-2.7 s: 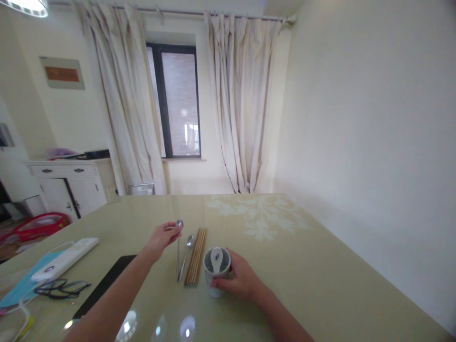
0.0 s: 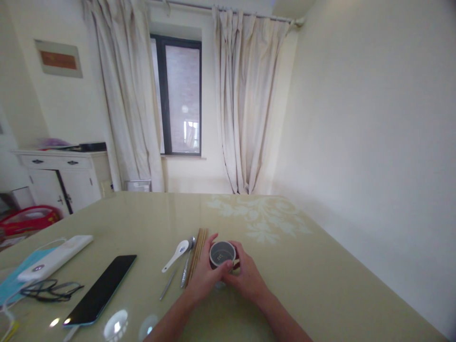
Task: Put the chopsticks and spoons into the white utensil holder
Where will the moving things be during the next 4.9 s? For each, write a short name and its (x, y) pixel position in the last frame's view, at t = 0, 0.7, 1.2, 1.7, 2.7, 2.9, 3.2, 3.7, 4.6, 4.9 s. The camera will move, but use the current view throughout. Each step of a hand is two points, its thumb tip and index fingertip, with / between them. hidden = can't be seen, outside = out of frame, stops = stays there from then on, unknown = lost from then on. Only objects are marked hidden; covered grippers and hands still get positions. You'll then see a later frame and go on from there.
white utensil holder: (222, 262) (224, 263) (207, 246) (209, 245) (209, 246) (209, 246) (209, 246) (236, 275) (232, 301) (232, 301)
dark wooden chopstick: (204, 247) (204, 247) (204, 247) (204, 247) (204, 247) (204, 247) (204, 247) (204, 247) (213, 262) (216, 261)
left hand: (231, 261)/(220, 235) (234, 273)/(225, 241) (212, 248)/(199, 228) (212, 249)/(200, 229) (236, 278)/(245, 270) (217, 252)/(209, 234) (211, 252)/(202, 231) (198, 249)/(201, 248) (205, 261)/(206, 263) (207, 259)/(208, 261)
right hand: (219, 275)/(224, 247) (223, 280)/(225, 244) (221, 274)/(228, 240) (224, 270)/(225, 246) (214, 298)/(206, 293) (221, 277)/(225, 287) (229, 254)/(233, 252) (235, 279)/(233, 243) (257, 242)/(231, 247) (249, 238)/(231, 257)

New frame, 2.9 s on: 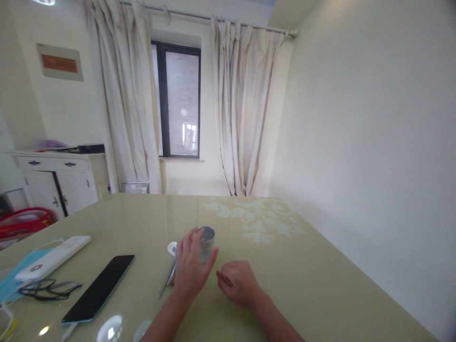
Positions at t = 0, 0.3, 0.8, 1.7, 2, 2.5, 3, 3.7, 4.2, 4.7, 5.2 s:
white utensil holder: (207, 245) (207, 245) (231, 271) (224, 284) stops
dark wooden chopstick: (201, 247) (201, 247) (201, 247) (209, 261) (213, 260) (230, 241) (266, 233) (233, 254) stops
wooden chopstick: hidden hidden hidden hidden hidden hidden hidden hidden (206, 253) (265, 232) (242, 251)
left hand: (214, 251)/(206, 234) (208, 252)/(199, 231) (196, 249)/(198, 248) (202, 260)/(203, 263) (204, 258)/(205, 261) (211, 254)/(213, 255) (213, 245)/(219, 241) (189, 254)/(191, 253) (201, 256)/(201, 259) (202, 253)/(204, 253) (198, 251)/(198, 254)
right hand: (217, 275)/(221, 285) (226, 253)/(229, 252) (230, 276)/(229, 242) (252, 241)/(227, 246) (245, 238)/(227, 256) (234, 241)/(226, 250) (269, 230)/(265, 233) (234, 245)/(232, 257) (232, 243)/(228, 257) (266, 229)/(261, 231) (241, 244)/(236, 253)

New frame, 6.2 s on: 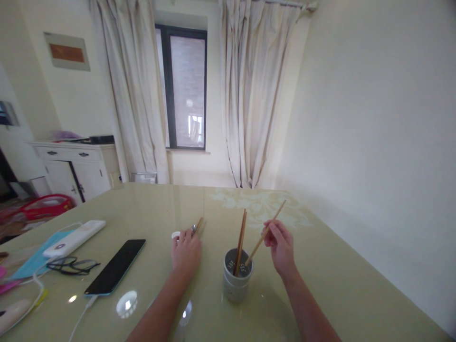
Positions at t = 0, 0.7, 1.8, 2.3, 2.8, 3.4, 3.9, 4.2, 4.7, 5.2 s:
white ceramic spoon: (176, 236) (176, 236) (176, 236) (176, 236) (176, 236) (176, 236) (182, 231) (185, 226) (213, 224) (217, 228)
wooden chopstick: (265, 234) (243, 245) (243, 245) (243, 245) (243, 245) (243, 245) (243, 245) (243, 245) hidden hidden
wooden chopstick: (201, 229) (237, 239) (247, 246) (247, 246) (247, 246) (247, 246) (247, 246) (247, 246) hidden hidden
wooden chopstick: (192, 243) (192, 243) (224, 236) (285, 227) (253, 246) (252, 246) (252, 246) (252, 246) hidden hidden
wooden chopstick: (191, 243) (191, 243) (191, 243) (199, 225) (211, 230) (291, 227) (260, 241) (253, 244) (247, 242) (248, 241)
left hand: (196, 240)/(197, 239) (227, 247)/(232, 246) (215, 241)/(214, 242) (195, 240)/(197, 237) (203, 237)/(202, 239) (199, 233)/(199, 234) (180, 241)/(185, 238) (177, 235)/(185, 229) (212, 231)/(210, 220) (220, 235)/(207, 217)
right hand: (270, 224)/(266, 227) (238, 235)/(235, 240) (240, 236)/(237, 245) (290, 218)/(284, 224) (261, 225)/(251, 243) (298, 222)/(287, 228) (264, 231)/(260, 245) (259, 231)/(258, 249) (244, 238)/(249, 254) (243, 237)/(248, 252)

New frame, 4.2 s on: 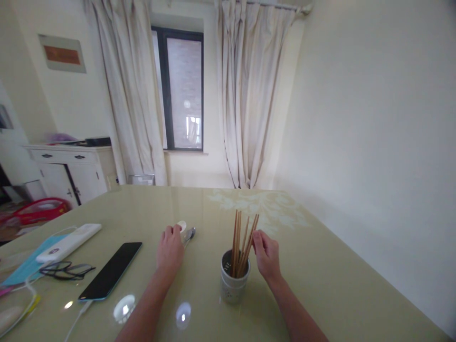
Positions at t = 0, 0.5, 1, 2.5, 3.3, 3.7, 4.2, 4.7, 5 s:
white ceramic spoon: (181, 228) (208, 225) (212, 229) (229, 256) (229, 264) stops
thin round metal spoon: (177, 256) (177, 256) (177, 256) (177, 256) (177, 256) (177, 256) (185, 240) (201, 223) (243, 247)
wooden chopstick: (249, 244) (243, 243) (244, 241) (241, 241) stops
left hand: (174, 237)/(182, 231) (209, 232)/(207, 221) (217, 236)/(204, 218) (230, 247)/(227, 252) (234, 256)/(232, 258) (233, 252)/(232, 252) (182, 242)/(179, 245) (197, 232)/(199, 230) (225, 262)/(237, 252)
right hand: (255, 231)/(255, 249) (240, 239)/(246, 254) (240, 238)/(245, 253) (234, 239)/(244, 252) (235, 240)/(243, 254) (234, 241)/(243, 254) (244, 234)/(245, 252) (267, 229)/(251, 238) (245, 250)/(239, 242)

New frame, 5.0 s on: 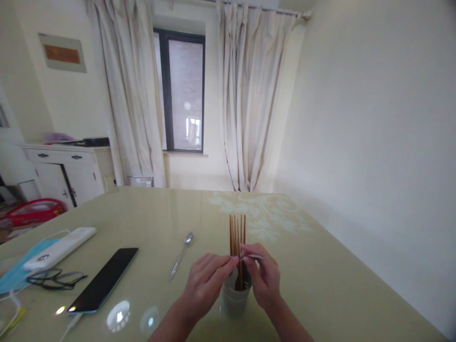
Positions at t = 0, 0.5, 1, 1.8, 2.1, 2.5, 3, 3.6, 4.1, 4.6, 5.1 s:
white ceramic spoon: (231, 277) (231, 277) (231, 277) (231, 277) (231, 277) (231, 277) (231, 277) (231, 277) (231, 277) (231, 277) (228, 261)
thin round metal spoon: (246, 256) (269, 248) (250, 257) (247, 252) stops
oval metal spoon: (182, 255) (187, 243) (199, 233) (271, 254) (256, 257) (242, 262) stops
left hand: (225, 271)/(239, 260) (187, 244)/(183, 245) (193, 239)/(195, 244) (233, 277)/(229, 244) (241, 293)/(232, 245) (237, 284)/(229, 243) (234, 260)/(234, 245) (239, 244)/(237, 250) stops
right hand: (248, 258)/(241, 249) (281, 231)/(273, 234) (251, 243)/(249, 250) (285, 241)/(276, 244) (263, 240)/(258, 247) (255, 238)/(254, 239) (242, 242)/(242, 250) (239, 247)/(241, 252) (238, 245)/(238, 249) (236, 244)/(235, 244) (234, 248)/(235, 247)

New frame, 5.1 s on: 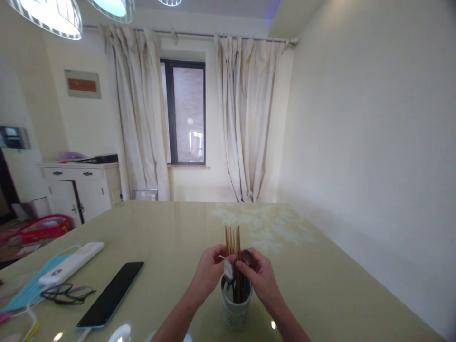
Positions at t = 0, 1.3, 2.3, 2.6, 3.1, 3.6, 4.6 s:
white utensil holder: (237, 302) (237, 302) (236, 295) (237, 284) (260, 256) (288, 249) (287, 249)
white ceramic spoon: (229, 271) (232, 282) stops
oval metal spoon: (242, 275) (243, 268) (235, 267) stops
left hand: (239, 254)/(236, 259) (228, 266)/(229, 267) (238, 323)/(227, 269) (237, 303)/(226, 268) (227, 283)/(222, 270) (227, 279)/(227, 293) (234, 285)/(230, 294)
right hand: (235, 259)/(237, 259) (245, 250)/(239, 257) (246, 316)/(229, 266) (239, 315)/(229, 263) (256, 262)/(259, 242) (281, 243)/(290, 232) (239, 267)/(233, 260)

